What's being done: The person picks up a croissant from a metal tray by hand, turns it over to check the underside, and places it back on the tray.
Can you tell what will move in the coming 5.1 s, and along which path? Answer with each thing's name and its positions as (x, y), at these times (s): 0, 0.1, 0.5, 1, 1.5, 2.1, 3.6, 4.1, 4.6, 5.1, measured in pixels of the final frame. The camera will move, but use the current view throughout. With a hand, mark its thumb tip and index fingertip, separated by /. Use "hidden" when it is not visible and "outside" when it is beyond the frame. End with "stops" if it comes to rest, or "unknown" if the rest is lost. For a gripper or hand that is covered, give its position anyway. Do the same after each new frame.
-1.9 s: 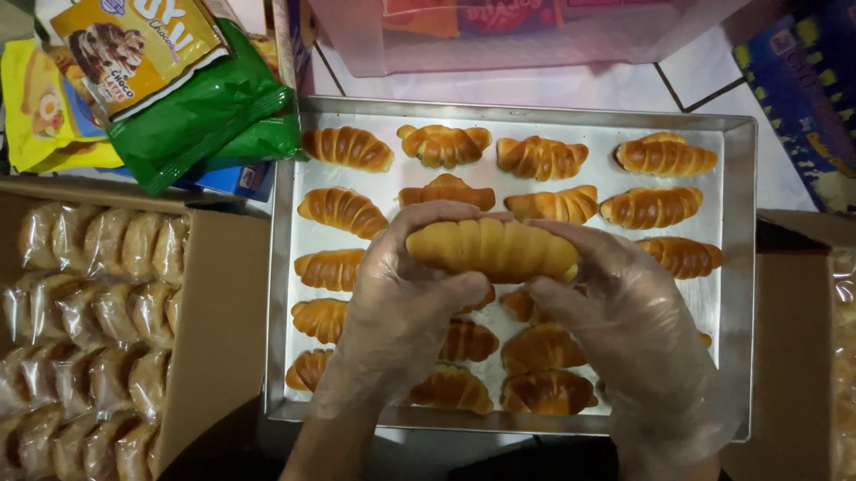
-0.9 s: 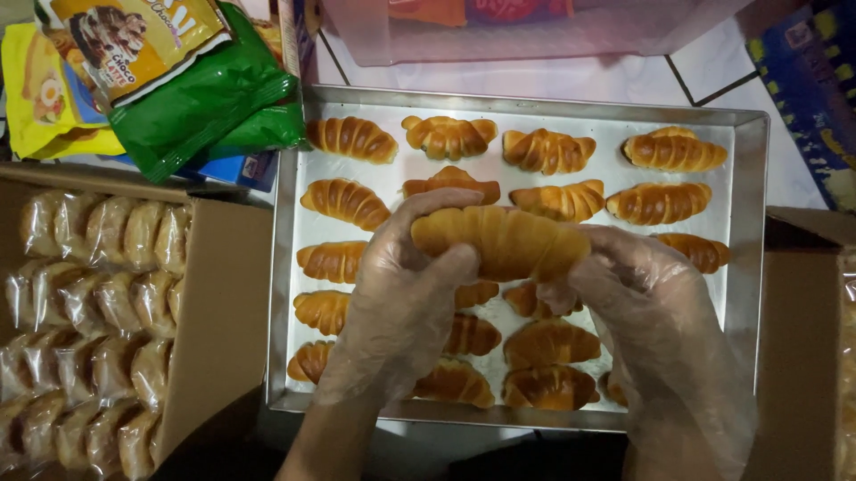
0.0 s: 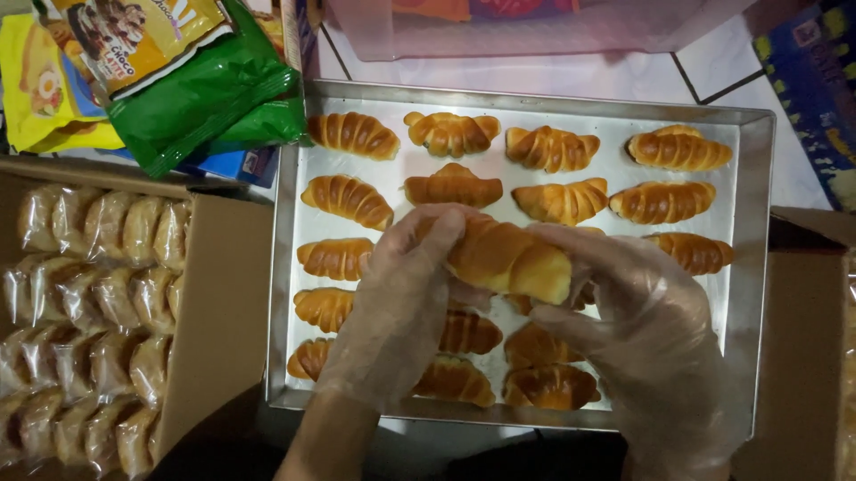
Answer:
golden ridged croissant: (503, 257) (505, 262) (509, 271) (511, 271) (513, 257) (510, 237) (490, 255) (487, 256) (494, 245) (489, 240)
right hand: (526, 319)/(544, 230) (521, 313)/(540, 231) (515, 319)/(537, 246) (522, 314)/(545, 247) (534, 296)/(550, 237) (555, 268)/(554, 229) (568, 247)/(543, 315) (564, 251)/(553, 326) (533, 276)/(529, 241) (521, 288)/(530, 218)

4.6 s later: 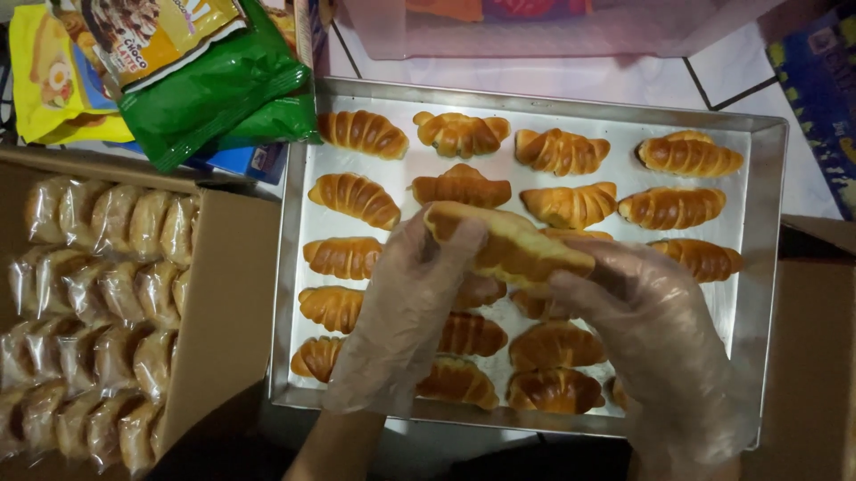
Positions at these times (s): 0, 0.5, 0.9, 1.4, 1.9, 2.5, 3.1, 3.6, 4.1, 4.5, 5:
left hand: (480, 219)/(498, 219) (469, 212)/(491, 218) (476, 234)/(500, 200) (504, 259)/(509, 198) (510, 261)/(507, 200) (508, 257)/(494, 196) (489, 225)/(481, 199) (488, 225)/(483, 210) (490, 231)/(481, 205) (490, 233)/(477, 197) (498, 235)/(481, 196)
right hand: (547, 278)/(542, 243) (534, 290)/(546, 219) (534, 290)/(546, 215) (547, 278)/(549, 213) (540, 283)/(558, 219) (551, 283)/(565, 224) (531, 295)/(545, 218) (536, 285)/(547, 215) (542, 275)/(544, 214) (544, 262)/(539, 217) (542, 255)/(533, 218)

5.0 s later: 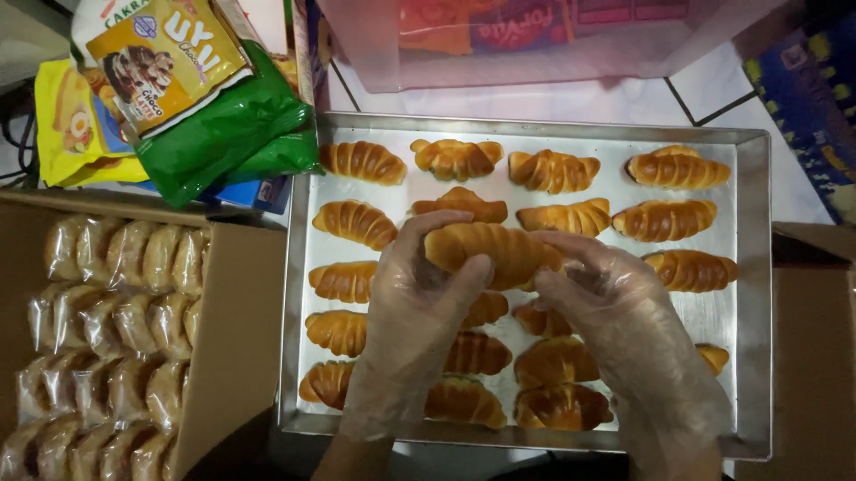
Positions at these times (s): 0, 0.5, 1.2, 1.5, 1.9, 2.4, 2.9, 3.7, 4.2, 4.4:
golden ridged croissant: (494, 257) (494, 253) (495, 255) (494, 253) (493, 257) (491, 263) (495, 270) (488, 292) (466, 297) (460, 295)
left hand: (487, 258)/(472, 221) (488, 256)/(471, 219) (485, 250)/(472, 217) (474, 241)/(472, 214) (451, 226)/(465, 211) (447, 229)/(457, 215) (455, 231)/(469, 222) (473, 235)/(489, 244) (453, 233)/(487, 239) (453, 229)/(474, 229)
right hand: (532, 274)/(523, 239) (535, 274)/(526, 238) (534, 274)/(522, 236) (536, 274)/(530, 236) (531, 288)/(521, 232) (518, 316)/(520, 238) (513, 325)/(516, 242) (476, 350)/(487, 273) (465, 354)/(445, 312) (466, 351)/(443, 318)

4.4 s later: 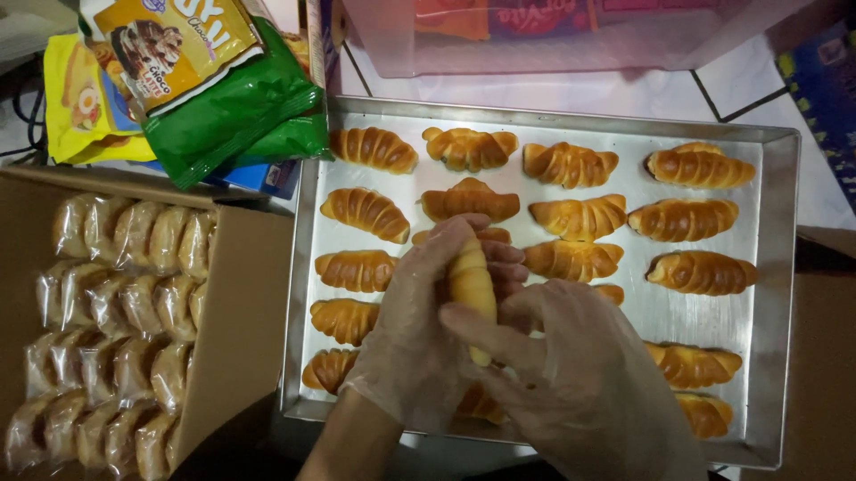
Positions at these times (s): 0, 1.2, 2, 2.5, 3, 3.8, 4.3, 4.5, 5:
golden ridged croissant: (472, 291) (549, 314) (565, 357) (565, 361) (554, 356) (532, 353) (539, 355) stops
left hand: (468, 222)/(489, 223) (558, 365)/(537, 267) (588, 401)/(551, 296) (581, 407)/(550, 291) (556, 334)/(529, 286) (461, 363)/(494, 289) (441, 373)/(502, 289) (443, 362)/(510, 286) (436, 355)/(505, 283)
right hand: (477, 349)/(455, 315) (569, 333)/(602, 270) (621, 339)/(593, 279) (611, 346)/(601, 283) (578, 359)/(588, 284) (582, 375)/(578, 288) (577, 375)/(572, 288) (594, 370)/(572, 292) (591, 392)/(582, 296)

